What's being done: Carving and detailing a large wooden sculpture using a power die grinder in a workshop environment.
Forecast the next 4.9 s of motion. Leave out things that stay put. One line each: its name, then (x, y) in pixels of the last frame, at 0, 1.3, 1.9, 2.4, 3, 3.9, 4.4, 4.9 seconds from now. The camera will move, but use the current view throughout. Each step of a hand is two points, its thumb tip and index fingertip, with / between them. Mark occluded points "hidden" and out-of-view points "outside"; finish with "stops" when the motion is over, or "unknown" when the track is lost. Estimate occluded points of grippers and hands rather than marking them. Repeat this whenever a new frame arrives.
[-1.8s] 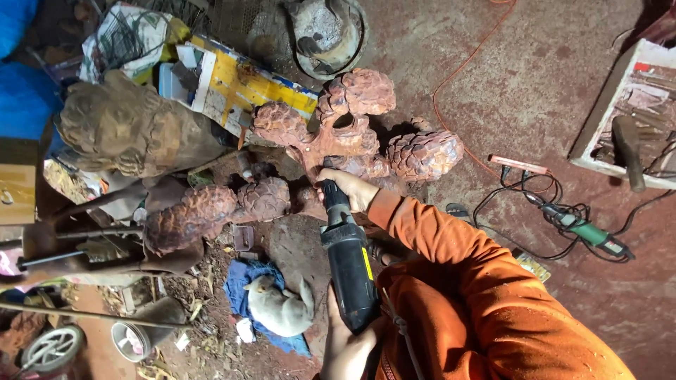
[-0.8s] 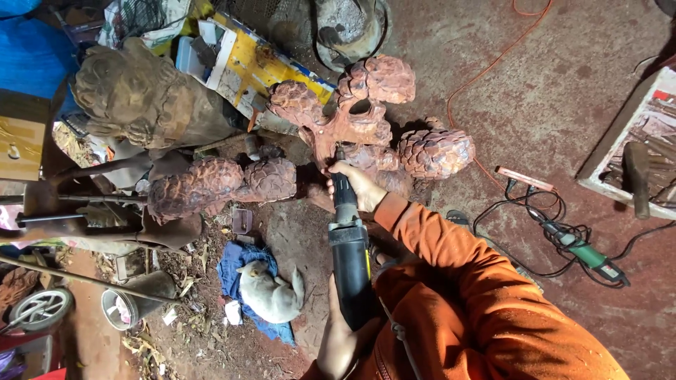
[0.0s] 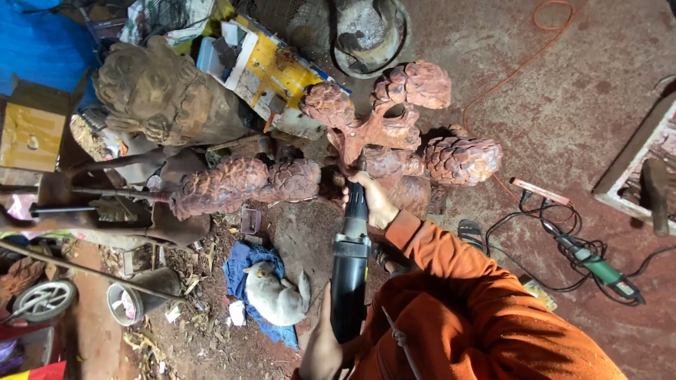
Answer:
black die grinder: (351, 253) (378, 239) (378, 240) (369, 242) (356, 243) (335, 251) (318, 243) (308, 236)
left hand: (366, 341)/(328, 281) (400, 310)/(370, 258) (409, 314)/(360, 269) (387, 323)/(347, 270) (362, 319)/(341, 260) (325, 295)/(323, 272) unknown
right hand: (353, 178)/(349, 185) (366, 162)/(363, 169) (365, 161)/(363, 167) (364, 161)/(362, 164) (359, 167)/(358, 171) (348, 170)/(348, 170) stops

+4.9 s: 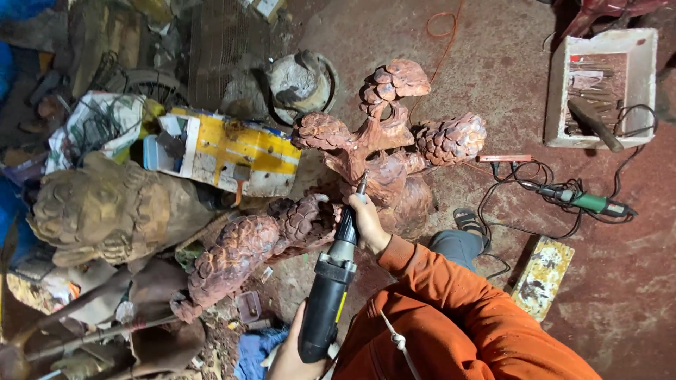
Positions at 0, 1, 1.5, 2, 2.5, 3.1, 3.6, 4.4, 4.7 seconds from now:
black die grinder: (333, 277) (325, 273) (322, 271) (344, 274) (336, 271) (439, 226) (452, 220) stops
left hand: (318, 360)/(306, 299) (300, 350)/(292, 291) (298, 344)/(290, 286) (340, 330)/(323, 296) (214, 354)/outside (507, 237)/(467, 201) (513, 217)/(492, 205) (506, 218)/(490, 204) (506, 218)/(494, 202)
right hand: (350, 199)/(350, 198) (355, 203)/(357, 203) (352, 200)/(356, 184) (353, 209)/(356, 194) (338, 220)/(340, 207) (388, 237)/(365, 223) (390, 227)/(370, 220) (388, 225)/(386, 222) (391, 233)/(361, 210)

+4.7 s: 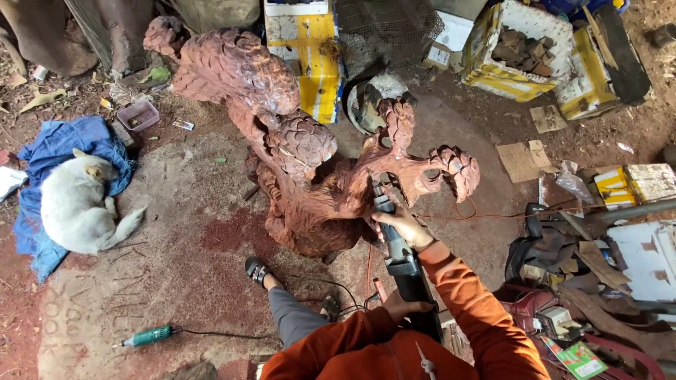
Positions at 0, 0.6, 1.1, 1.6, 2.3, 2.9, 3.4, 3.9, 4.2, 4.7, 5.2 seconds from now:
right hand: (376, 219)/(379, 187) (372, 220)/(372, 190) (367, 217)/(368, 208) (365, 222)/(364, 213) (362, 226)/(371, 198) (367, 215)/(371, 204) (377, 211)/(389, 181) (384, 211)/(391, 186) (391, 209)/(392, 201) (384, 205)/(389, 190) (380, 202)/(393, 184)

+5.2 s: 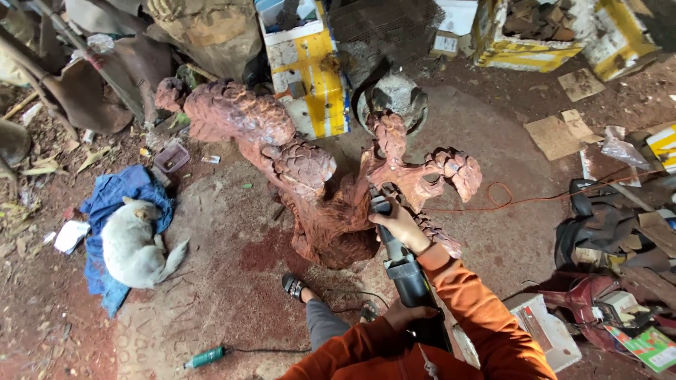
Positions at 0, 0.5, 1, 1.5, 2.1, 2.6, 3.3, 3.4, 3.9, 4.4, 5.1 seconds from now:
black die grinder: (404, 272) (402, 272) (399, 278) (401, 274) (401, 284) (413, 291) (413, 290) (412, 292) (414, 290) (411, 291) (408, 291)
left hand: (431, 314)/(432, 300) (428, 315)/(428, 301) (427, 317)/(430, 312) (431, 314)/(432, 305) (433, 323)/(435, 313) (445, 326)/(448, 317) (450, 324)/(450, 312) (451, 323)/(453, 316) (453, 323)/(452, 313) (452, 323)/(451, 312) (447, 318)/(453, 315)
right hand: (371, 218)/(385, 196) (372, 220)/(376, 191) (363, 231)/(368, 217) (365, 227)/(371, 204) (362, 239)/(367, 221) (370, 249)/(374, 222) (369, 254)/(375, 228) (368, 257)/(369, 232) (369, 258)/(369, 232) (367, 258)/(364, 234) (362, 262)/(356, 245)

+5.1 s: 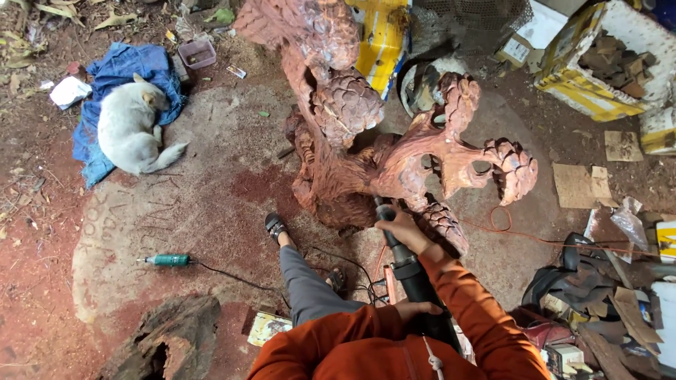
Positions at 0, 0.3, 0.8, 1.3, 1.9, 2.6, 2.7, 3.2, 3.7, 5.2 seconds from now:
black die grinder: (408, 272) (407, 267) (405, 248) (377, 269) (370, 269) (374, 269) (374, 267) (375, 266) (378, 266) (379, 259)
left hand: (435, 311)/(440, 311) (430, 309)/(433, 303) (418, 292)/(414, 273) (382, 310)/(376, 286) (379, 308)/(375, 287) (381, 305)/(376, 284) (382, 305)/(373, 279) stops
right hand: (376, 228)/(375, 210) (378, 218)/(379, 204) (390, 199)/(395, 177) (370, 207)/(376, 204) (361, 208)/(363, 201) (363, 206)/(366, 205) (368, 204)/(371, 200) (370, 203)/(375, 200) (374, 202)/(380, 196) (379, 194)/(381, 191)

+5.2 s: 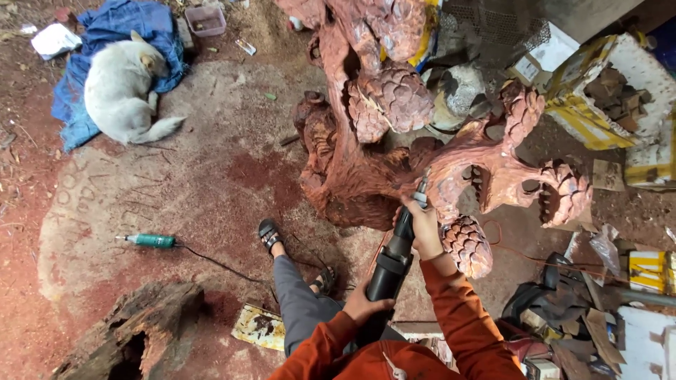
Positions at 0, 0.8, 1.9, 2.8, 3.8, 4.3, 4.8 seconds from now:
black die grinder: (393, 264) (392, 262) (386, 277) (384, 277) (356, 244) (342, 210) (321, 190)
left hand: (391, 306)/(383, 280) (389, 303)/(382, 282) (387, 315)/(377, 288) (387, 315)/(376, 289) (357, 275)/(346, 260) (331, 238)/(323, 223) (307, 214)/(299, 205)
right hand: (405, 198)/(406, 195) (406, 197)/(406, 192) (392, 212)/(393, 210) (389, 215)/(397, 212) (365, 178)/(367, 180) (379, 160)/(381, 164) (364, 146)/(368, 154)

